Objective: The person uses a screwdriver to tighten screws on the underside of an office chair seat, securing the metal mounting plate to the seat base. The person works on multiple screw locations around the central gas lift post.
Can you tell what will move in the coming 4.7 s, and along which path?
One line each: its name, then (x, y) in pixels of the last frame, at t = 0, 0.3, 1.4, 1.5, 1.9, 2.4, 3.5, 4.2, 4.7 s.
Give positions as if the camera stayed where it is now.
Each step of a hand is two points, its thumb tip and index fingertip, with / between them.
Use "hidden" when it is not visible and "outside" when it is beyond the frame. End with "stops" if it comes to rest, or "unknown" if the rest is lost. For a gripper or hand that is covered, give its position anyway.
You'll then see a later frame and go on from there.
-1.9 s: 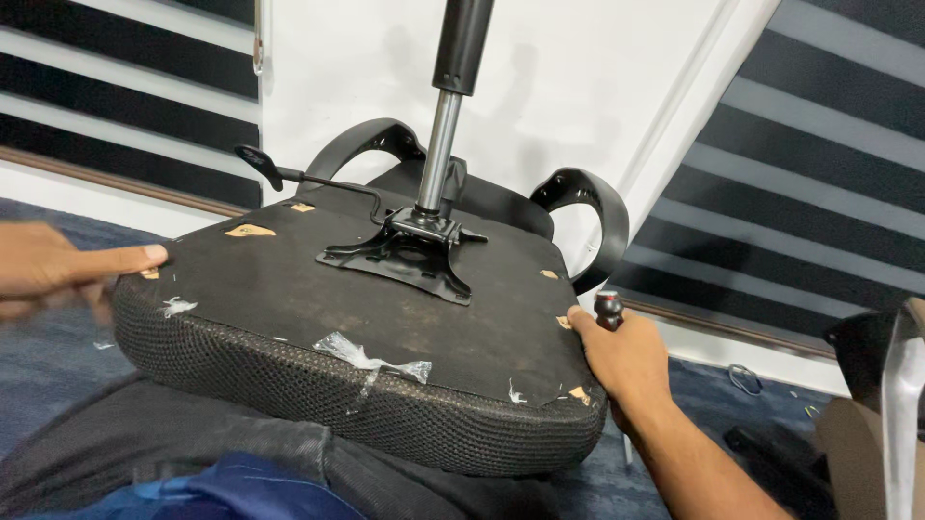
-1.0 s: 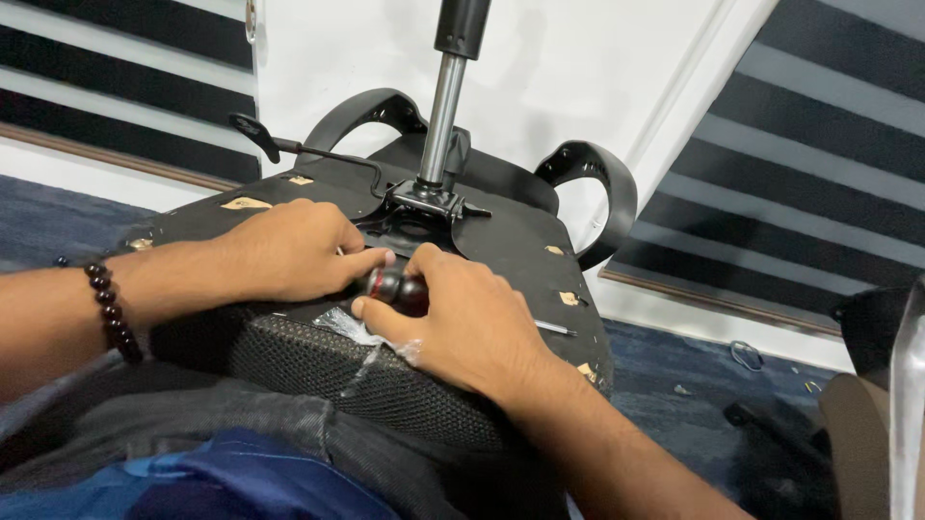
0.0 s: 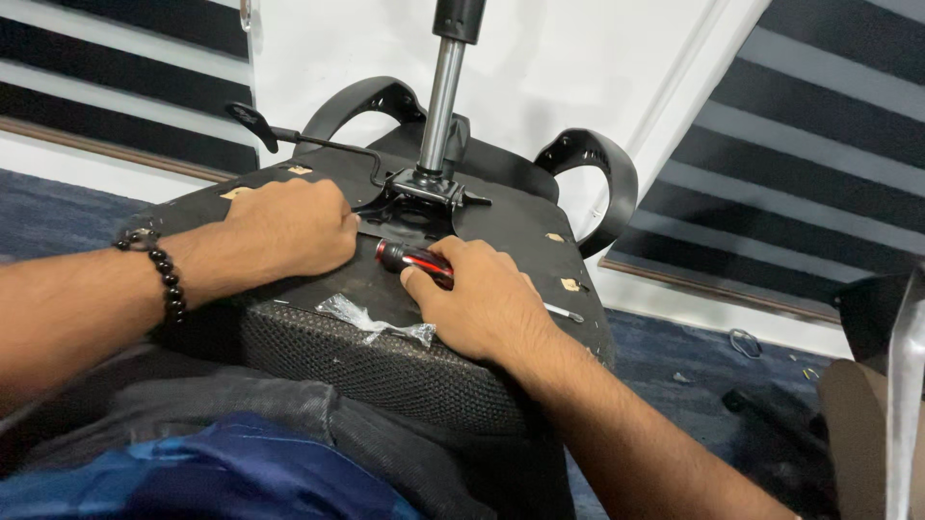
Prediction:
red and black screwdriver: (448, 276) (458, 268) (455, 273) (453, 273) (450, 277) (454, 275) (485, 254) (495, 239) (500, 227)
small metal screw: hidden hidden hidden hidden hidden hidden hidden (395, 261) (419, 261)
left hand: (352, 223)/(328, 231) (356, 232)/(327, 240) (368, 232)/(341, 242) (373, 238)/(351, 244) (379, 236)/(353, 249) (410, 235)/(380, 260) (432, 269)/(416, 263) (406, 284)/(426, 267) (420, 268)/(426, 265)
right hand: (409, 278)/(433, 267) (431, 269)/(463, 264) (423, 273)/(454, 270) (425, 275)/(453, 269) (421, 277)/(450, 271) (429, 275)/(459, 273) (454, 243)/(481, 242) (465, 221)/(492, 218) (467, 197)/(486, 187)

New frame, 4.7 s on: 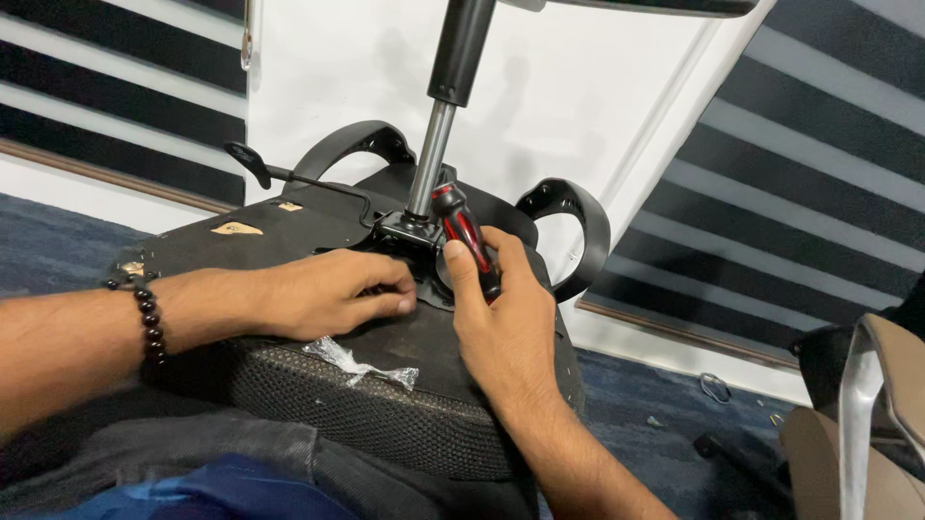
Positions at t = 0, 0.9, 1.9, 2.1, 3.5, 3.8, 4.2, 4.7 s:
red and black screwdriver: (483, 274) (510, 275) (510, 277) (522, 268) (521, 270) stops
small metal screw: (405, 301) (442, 301) (459, 309) (458, 301) (450, 300) (453, 304) hidden hidden
left hand: (406, 308)/(412, 304) (439, 308)/(440, 301) (451, 316)/(450, 304) (453, 307)/(457, 295) (457, 295)/(452, 282) (458, 296)/(449, 284) (458, 305)/(461, 295) (458, 302)/(478, 286)
right hand: (453, 246)/(471, 236) (480, 239)/(495, 235) (482, 241)/(492, 237) (497, 232)/(506, 227) (498, 234)/(509, 232) (495, 235)/(508, 232) stops

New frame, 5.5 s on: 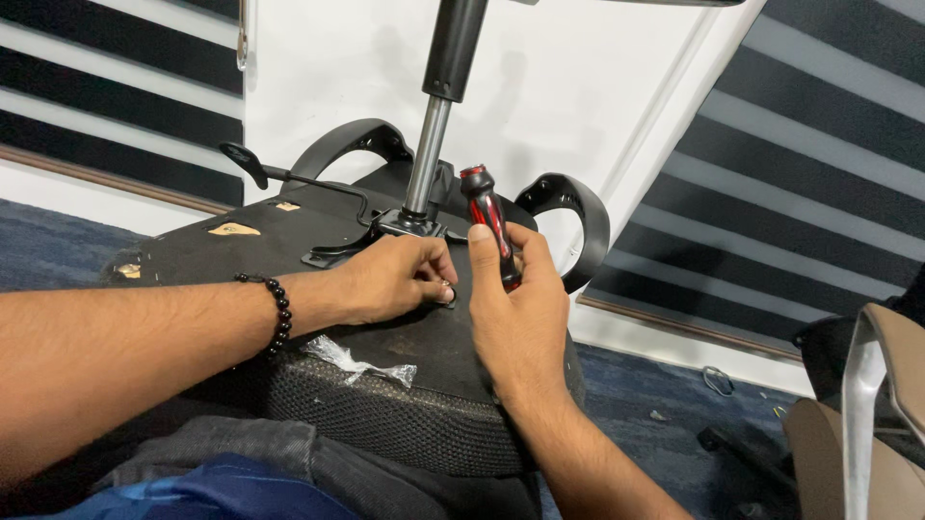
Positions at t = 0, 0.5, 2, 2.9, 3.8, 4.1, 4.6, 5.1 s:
red and black screwdriver: (506, 267) (478, 286) (469, 289) (486, 283) (504, 278) (504, 277) (504, 278) (490, 278)
left hand: (451, 294)/(444, 285) (446, 283)/(438, 273) (438, 291)/(420, 281) (446, 299)/(449, 282) (453, 291)/(432, 289) (454, 296)/(447, 287) (454, 301)/(446, 286) (450, 305)/(453, 298)
right hand: (474, 235)/(491, 235) (447, 279)/(486, 288) (457, 304)/(457, 290) (468, 297)/(471, 272) (486, 289)/(496, 267) (485, 289)/(495, 266) (484, 291)/(495, 266) (470, 285)/(479, 268)

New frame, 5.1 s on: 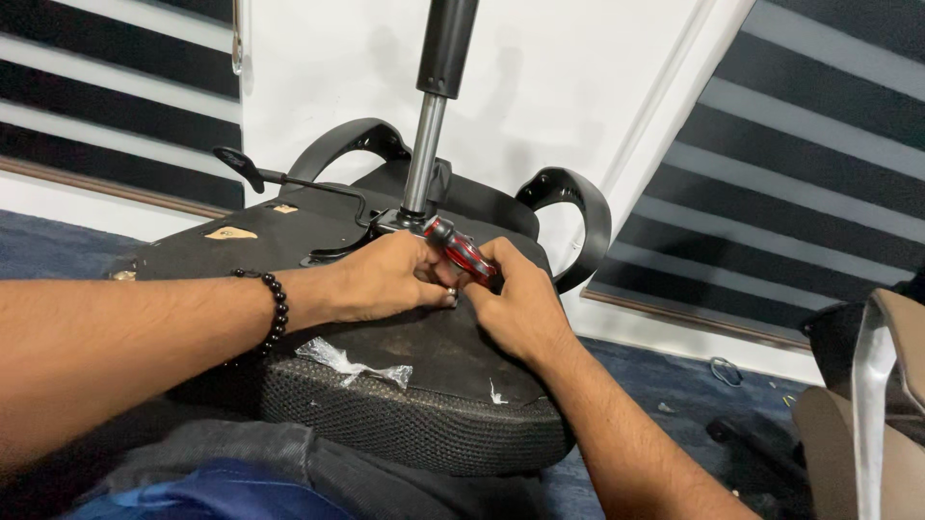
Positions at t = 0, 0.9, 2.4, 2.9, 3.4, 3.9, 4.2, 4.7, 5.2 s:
red and black screwdriver: (487, 274) (476, 273) (472, 273) (472, 273) (472, 271) (480, 266) (493, 211) (493, 157) (486, 166)
left hand: (447, 303)/(451, 295) (437, 288)/(445, 283) (444, 301)/(441, 298) (444, 293)/(460, 287) (446, 298)/(450, 289) (454, 296)/(443, 297) (455, 288)/(455, 288) (461, 281)/(455, 295) (453, 286)/(447, 291)
right hand: (467, 282)/(476, 265) (454, 290)/(458, 279) (449, 286)/(472, 288) (449, 287)/(458, 278) (451, 286)/(468, 281) (452, 276)/(465, 253) (483, 204)/(490, 204) (489, 129)/(478, 136) (486, 147)/(469, 148)

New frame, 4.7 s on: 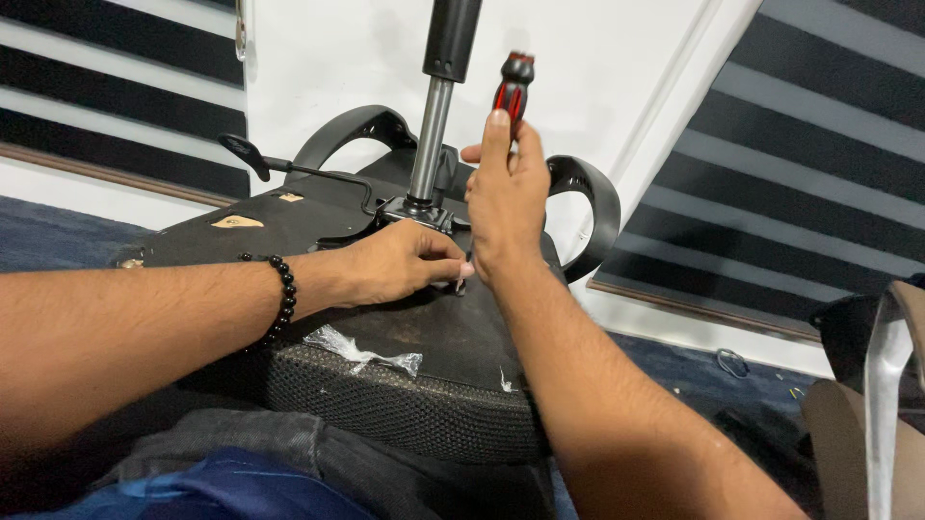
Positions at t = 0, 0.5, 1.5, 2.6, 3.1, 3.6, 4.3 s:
red and black screwdriver: (502, 144) (495, 154) (472, 167) (460, 173) (492, 178) (506, 187) (493, 180)
left hand: (468, 272)/(461, 286) (459, 277)/(454, 282) (452, 268)/(449, 281) (464, 279)/(452, 285) (457, 280)/(466, 284) (466, 282)/(455, 284) (463, 282)/(439, 289)
right hand: (498, 115)/(487, 123) (495, 133)/(477, 135) (466, 183)/(454, 189) (451, 208)/(462, 214) (470, 219)/(458, 215) (479, 219)/(476, 222) (466, 222)/(471, 223)

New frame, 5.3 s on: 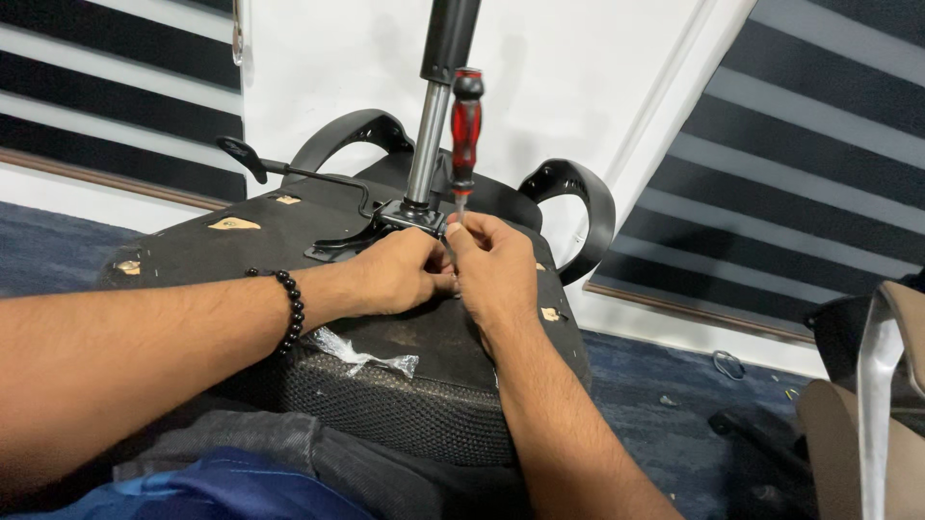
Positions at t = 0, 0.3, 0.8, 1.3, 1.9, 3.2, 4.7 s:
red and black screwdriver: (462, 179) (440, 178) (498, 184) (485, 180) (487, 178) (487, 183) (488, 189)
left hand: (455, 286)/(436, 288) (449, 287)/(449, 275) (459, 289)/(438, 286) (459, 289)/(442, 293) (461, 295)/(441, 282) (454, 266)/(454, 273) (460, 281)/(453, 280)
right hand: (451, 227)/(449, 223) (442, 231)/(445, 227) (467, 229)/(467, 223) (462, 234)/(458, 226) (462, 235)/(456, 231) (461, 228)/(451, 229) (465, 238)/(460, 238)

